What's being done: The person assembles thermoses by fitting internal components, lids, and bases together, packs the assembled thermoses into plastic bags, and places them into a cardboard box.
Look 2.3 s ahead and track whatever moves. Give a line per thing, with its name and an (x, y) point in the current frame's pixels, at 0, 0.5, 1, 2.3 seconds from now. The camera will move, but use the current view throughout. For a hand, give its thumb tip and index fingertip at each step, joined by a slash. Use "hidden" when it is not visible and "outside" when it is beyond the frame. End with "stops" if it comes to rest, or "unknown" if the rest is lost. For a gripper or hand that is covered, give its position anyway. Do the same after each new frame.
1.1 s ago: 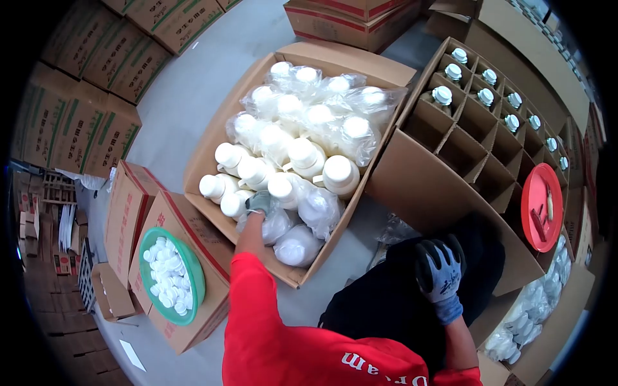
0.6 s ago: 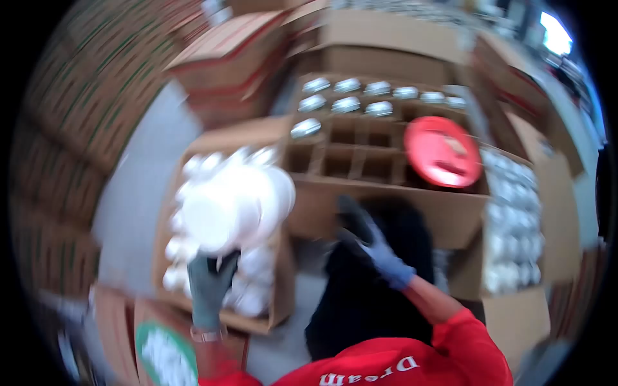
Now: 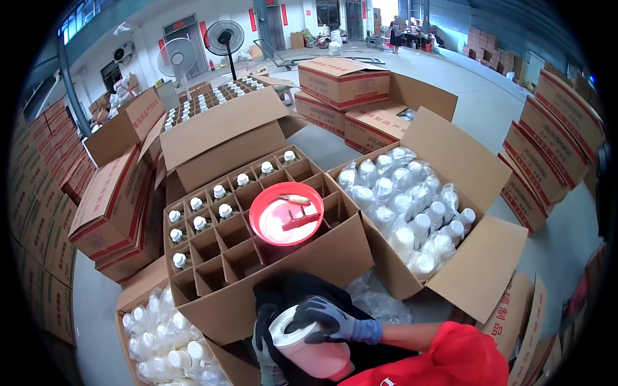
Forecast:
white plastic thermos body: (319, 352) (317, 341) (314, 344) (300, 346)
round white thermos base cap: (293, 325) (295, 312) (294, 315) (221, 296)
left hand: (272, 327)/(271, 313) (256, 336)/(254, 328) (248, 340)/(258, 327) (213, 315)/(227, 294)
right hand: (308, 338)/(301, 323) (323, 305)/(313, 298) (312, 304)/(304, 295) (245, 308)/(218, 287)

